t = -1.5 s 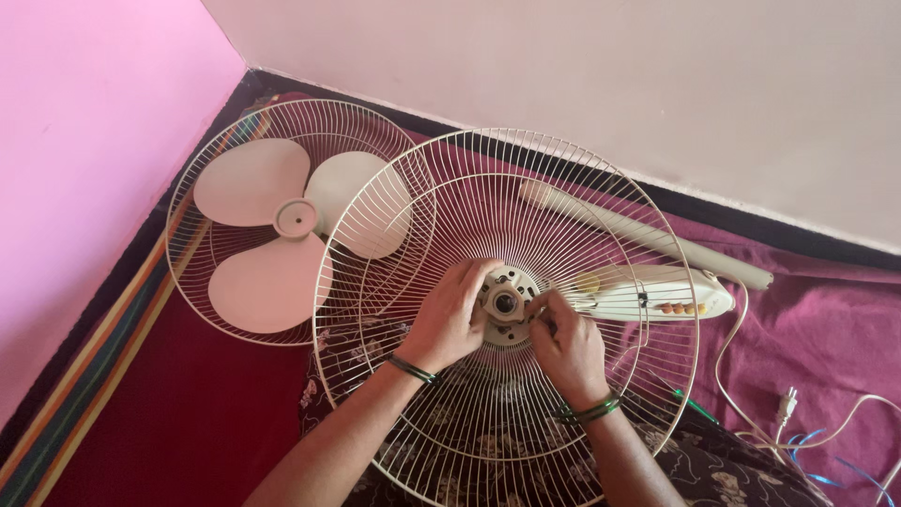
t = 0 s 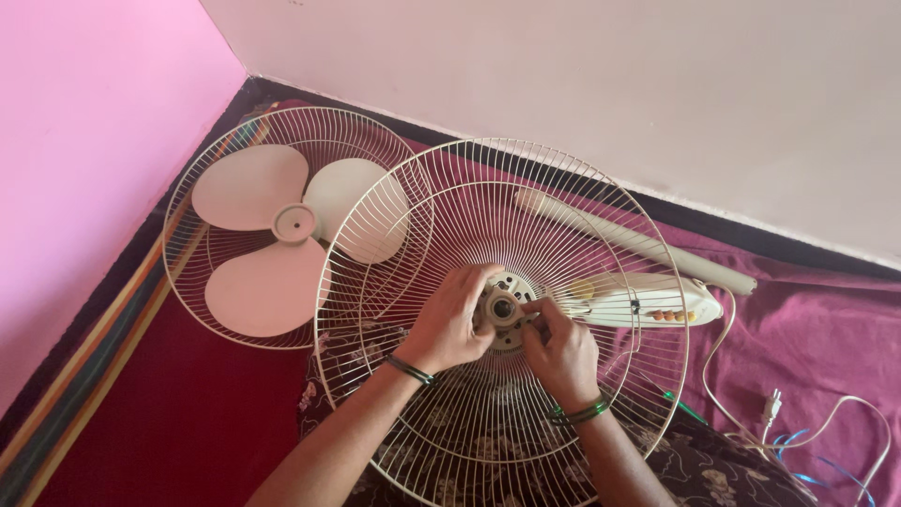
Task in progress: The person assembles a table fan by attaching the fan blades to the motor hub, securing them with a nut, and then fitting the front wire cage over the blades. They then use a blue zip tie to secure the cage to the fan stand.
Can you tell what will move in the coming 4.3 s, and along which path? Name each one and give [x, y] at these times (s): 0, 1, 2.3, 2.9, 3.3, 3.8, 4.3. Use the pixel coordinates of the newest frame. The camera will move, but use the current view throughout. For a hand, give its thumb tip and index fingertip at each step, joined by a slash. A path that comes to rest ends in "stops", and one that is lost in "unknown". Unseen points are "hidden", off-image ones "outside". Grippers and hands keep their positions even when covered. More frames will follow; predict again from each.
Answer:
left hand: [488, 323]/[498, 270] [518, 339]/[506, 275] [492, 323]/[499, 277] [475, 310]/[502, 277] [480, 295]/[491, 268] [476, 317]/[499, 283] [473, 309]/[494, 285]
right hand: [528, 324]/[525, 307] [529, 323]/[526, 284] [519, 336]/[519, 324] [509, 336]/[520, 284] [505, 325]/[521, 310] [500, 347]/[517, 319] [498, 350]/[515, 317]

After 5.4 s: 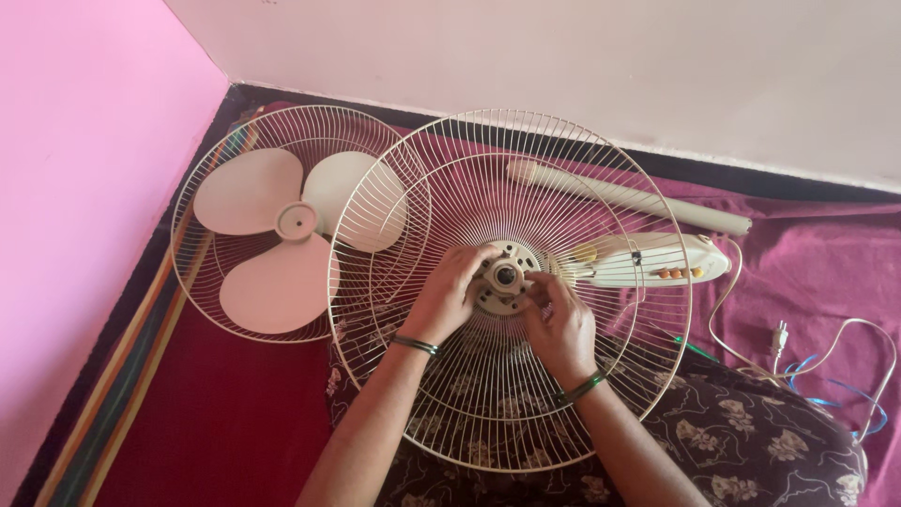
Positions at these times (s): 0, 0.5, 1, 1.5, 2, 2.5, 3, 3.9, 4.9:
white fan body with buttons: [642, 262] [644, 262] [648, 271] [640, 280] [638, 281] [636, 271] [635, 270] [637, 283] [637, 292]
left hand: [482, 286]/[497, 252] [479, 282]/[475, 239] [476, 279]/[478, 246] [477, 279]/[478, 247] [479, 277]/[480, 243] [477, 272]/[473, 238] stops
right hand: [525, 301]/[528, 279] [532, 286]/[516, 256] [536, 277]/[528, 275] [527, 297]/[531, 288] [526, 297]/[529, 289] [505, 300]/[498, 259] [498, 306]/[493, 256] [491, 302]/[498, 260] [492, 297]/[498, 256]

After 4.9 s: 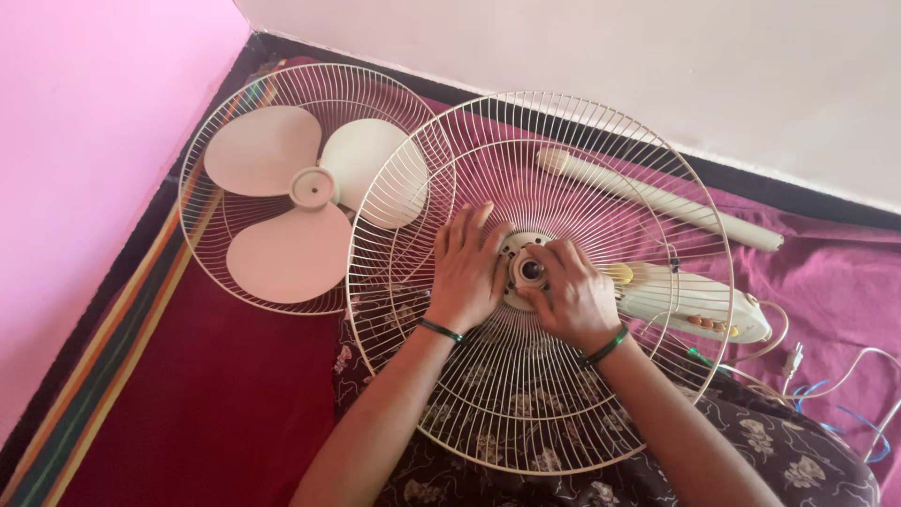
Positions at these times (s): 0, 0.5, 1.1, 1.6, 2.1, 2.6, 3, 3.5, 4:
white fan body with buttons: [680, 301] [680, 339] [681, 341] [683, 341] [683, 342] [681, 349] [683, 346] stops
left hand: [504, 259]/[505, 223] [505, 259]/[508, 224] [507, 260]/[510, 225] [507, 258]/[511, 225] [507, 257]/[509, 224] [504, 271]/[521, 235] [504, 288]/[526, 254] [509, 290]/[529, 252] [512, 292]/[531, 248]
right hand: [521, 290]/[533, 248] [518, 285]/[539, 253] [527, 293]/[543, 253] [523, 285]/[548, 259] [519, 283]/[552, 262] [534, 297]/[550, 264] [534, 294]/[550, 264] [541, 293]/[551, 262] [540, 297]/[544, 245]

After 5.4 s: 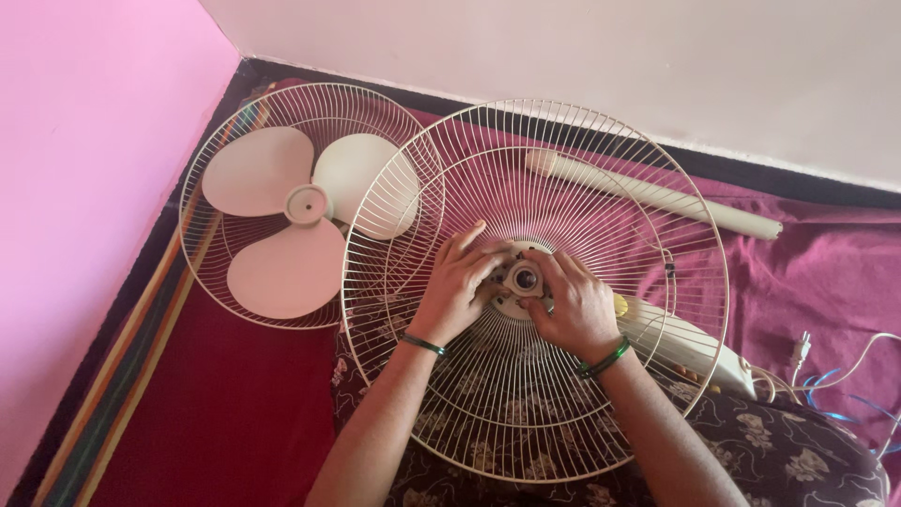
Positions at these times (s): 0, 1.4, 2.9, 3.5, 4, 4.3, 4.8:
right hand: [524, 299]/[531, 251] [526, 299]/[525, 252] [506, 293]/[520, 258] [509, 295]/[532, 261] [518, 300]/[531, 254] [517, 300]/[536, 256] [510, 293]/[538, 264]

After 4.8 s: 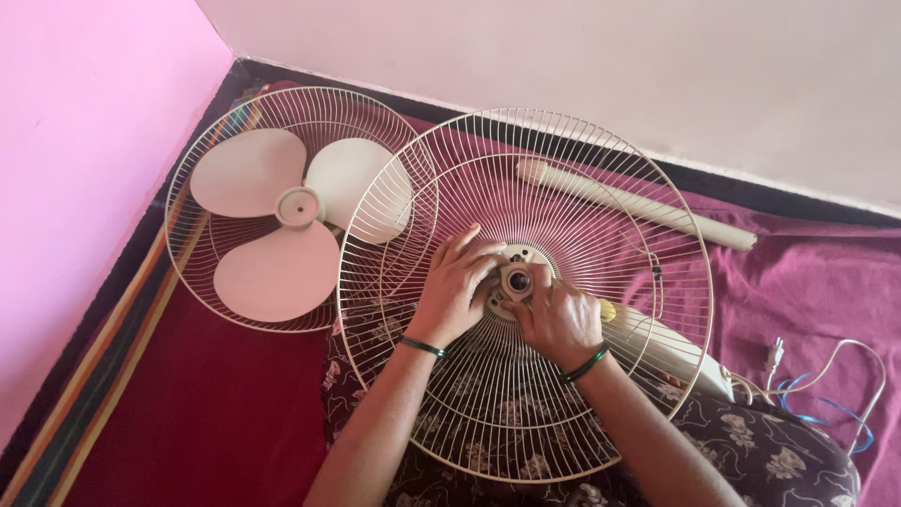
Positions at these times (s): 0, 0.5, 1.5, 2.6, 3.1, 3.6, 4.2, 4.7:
right hand: [505, 295]/[533, 268] [514, 304]/[536, 262] [514, 296]/[539, 268] [516, 303]/[540, 267] [513, 304]/[535, 269] [515, 302]/[540, 271] [512, 301]/[545, 282] [524, 307]/[541, 275]

